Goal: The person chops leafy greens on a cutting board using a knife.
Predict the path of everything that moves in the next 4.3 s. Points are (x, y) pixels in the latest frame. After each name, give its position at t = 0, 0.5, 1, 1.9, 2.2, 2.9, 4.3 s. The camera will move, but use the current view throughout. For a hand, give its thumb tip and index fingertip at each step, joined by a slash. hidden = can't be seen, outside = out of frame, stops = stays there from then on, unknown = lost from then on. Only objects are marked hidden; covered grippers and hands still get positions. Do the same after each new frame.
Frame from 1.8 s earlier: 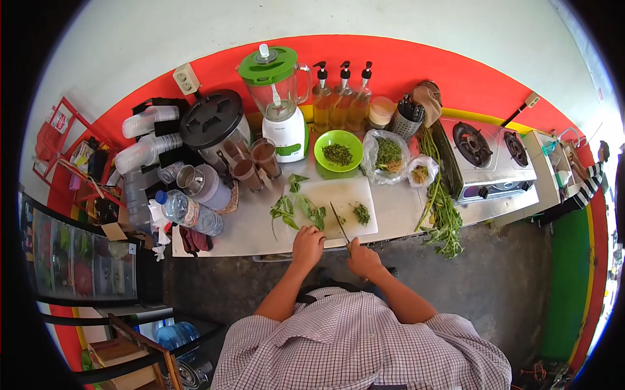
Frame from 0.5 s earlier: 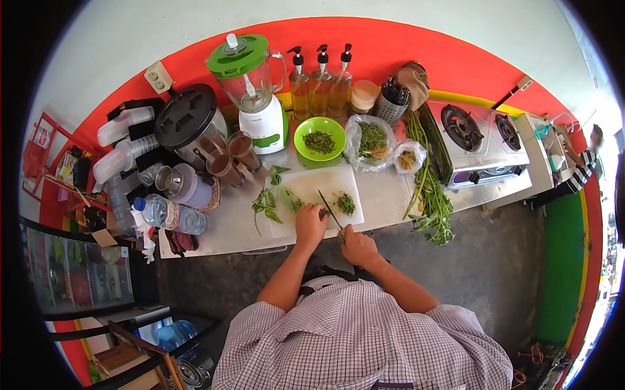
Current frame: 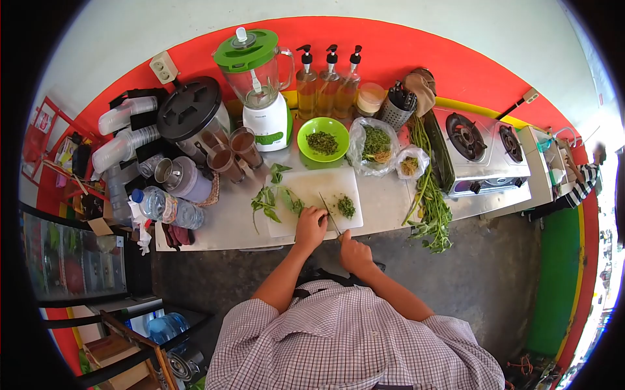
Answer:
right hand: (345, 250)/(351, 236) (345, 247)/(351, 231) (341, 253)/(347, 237) (338, 245)/(343, 233) (336, 252)/(343, 236) (334, 255)/(341, 240) (334, 258)/(342, 241)

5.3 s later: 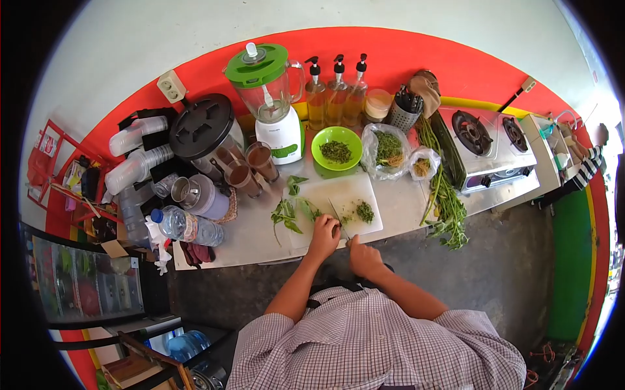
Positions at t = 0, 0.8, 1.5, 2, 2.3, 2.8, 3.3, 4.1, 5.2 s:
kitchen knife with wooden handle: (342, 224) (342, 227) (347, 223) (356, 222) (350, 228) (358, 221) (354, 228) (327, 235) (355, 229)
short leafy green sprig: (311, 210) (312, 207) (313, 220) (326, 228) (319, 217) (319, 211) (309, 227) stops
left hand: (338, 230)/(338, 225) (337, 228)/(336, 224) (336, 223)/(334, 221) (313, 215)/(309, 213) (323, 223)/(316, 220) (312, 210)/(307, 211) (299, 214)/(303, 219) (290, 227)/(283, 225) (308, 213)/(307, 207)
right hand: (354, 255)/(359, 240) (354, 260)/(360, 241) (351, 257)/(360, 242) (361, 255)/(370, 242) (360, 260)/(367, 246) (362, 251)/(372, 242) (361, 257)/(370, 249) (341, 262)/(349, 253) (363, 257)/(371, 250)

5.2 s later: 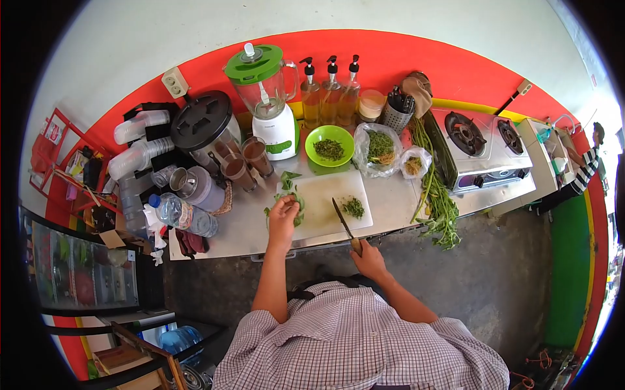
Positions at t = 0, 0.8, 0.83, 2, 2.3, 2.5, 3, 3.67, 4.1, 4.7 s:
long-stemmed leafy green sprig: (280, 205) (257, 223) (255, 224) (273, 205) (284, 211) (272, 210) (282, 223) (283, 220) (281, 220) (286, 223)
left hand: (298, 205)/(297, 199) (273, 197)/(269, 195) (275, 196)/(271, 193) (254, 185)/(259, 181) (280, 195)/(282, 192) (304, 211)/(305, 207) (326, 219)/(327, 214) (327, 218)/(327, 215) (326, 219)/(328, 216) (328, 224)/(328, 217)

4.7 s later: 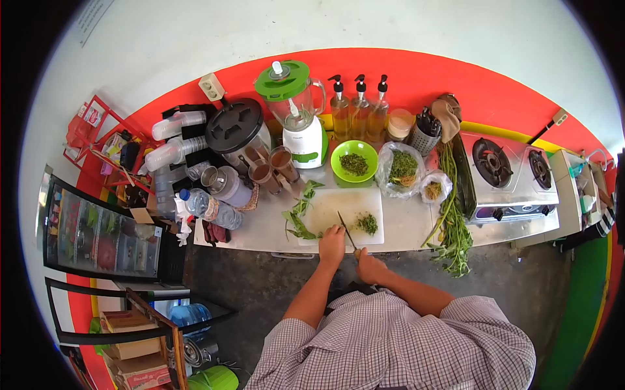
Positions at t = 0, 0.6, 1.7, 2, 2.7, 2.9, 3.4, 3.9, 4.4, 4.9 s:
right hand: (359, 266)/(366, 251) (362, 265)/(368, 251) (355, 265)/(360, 251) (356, 262)/(361, 249) (357, 261)/(363, 246) (355, 264)/(361, 249) (352, 263)/(360, 248) (358, 265)/(363, 239) (355, 272)/(359, 245) (352, 268)/(359, 245)

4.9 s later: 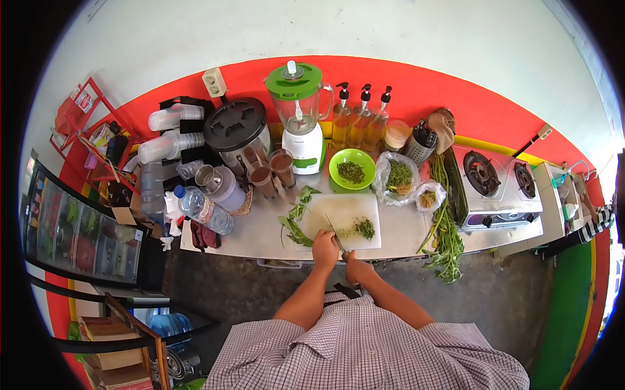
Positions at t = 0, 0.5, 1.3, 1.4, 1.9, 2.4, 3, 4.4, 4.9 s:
left hand: (332, 236)/(335, 234) (331, 238)/(333, 236) (330, 241)/(332, 238) (330, 242)/(332, 239) (328, 242)/(330, 238) (329, 243)/(330, 239) (328, 242)/(330, 239) (324, 246)/(327, 240) (324, 248)/(326, 241)

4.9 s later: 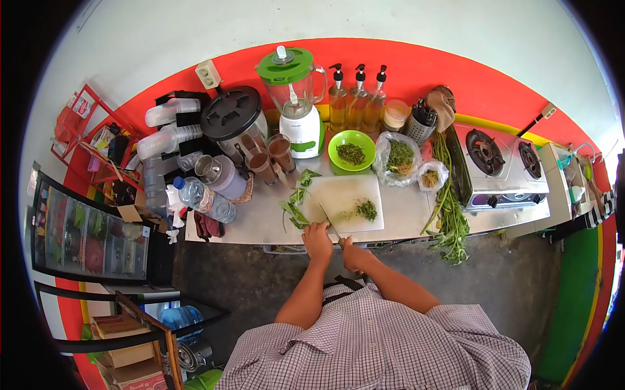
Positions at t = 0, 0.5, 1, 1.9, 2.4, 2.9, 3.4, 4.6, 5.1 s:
kitchen knife with wooden handle: (332, 227) (331, 229) (350, 218) (344, 216) (344, 218) (343, 218) (341, 220) stops
left hand: (326, 231)/(327, 224) (325, 229)/(326, 226) (329, 222)/(330, 221) (341, 220)/(341, 219) (342, 220)/(341, 220) (340, 222)/(340, 220) stops
right hand: (350, 265)/(353, 242) (345, 266)/(349, 246) (354, 255)/(365, 238) (357, 254)/(362, 234) (356, 252)/(361, 235) (353, 254)/(359, 235) (351, 255)/(357, 238) (355, 261)/(359, 239) (353, 261)/(358, 240)

